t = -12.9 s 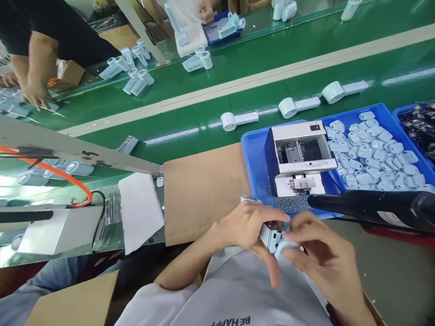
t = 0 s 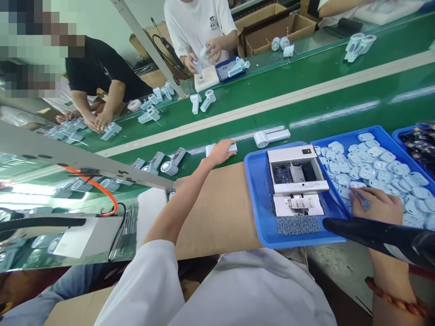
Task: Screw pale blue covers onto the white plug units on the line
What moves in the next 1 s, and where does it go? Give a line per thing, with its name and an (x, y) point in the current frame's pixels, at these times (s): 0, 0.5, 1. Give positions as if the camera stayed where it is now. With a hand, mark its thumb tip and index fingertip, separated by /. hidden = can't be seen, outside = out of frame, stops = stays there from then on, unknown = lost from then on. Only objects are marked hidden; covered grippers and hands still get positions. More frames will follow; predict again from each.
white plug unit: (221, 149) (183, 152) (231, 223)
left hand: (235, 153)/(235, 144) (189, 149)/(182, 147) (248, 253)/(239, 203)

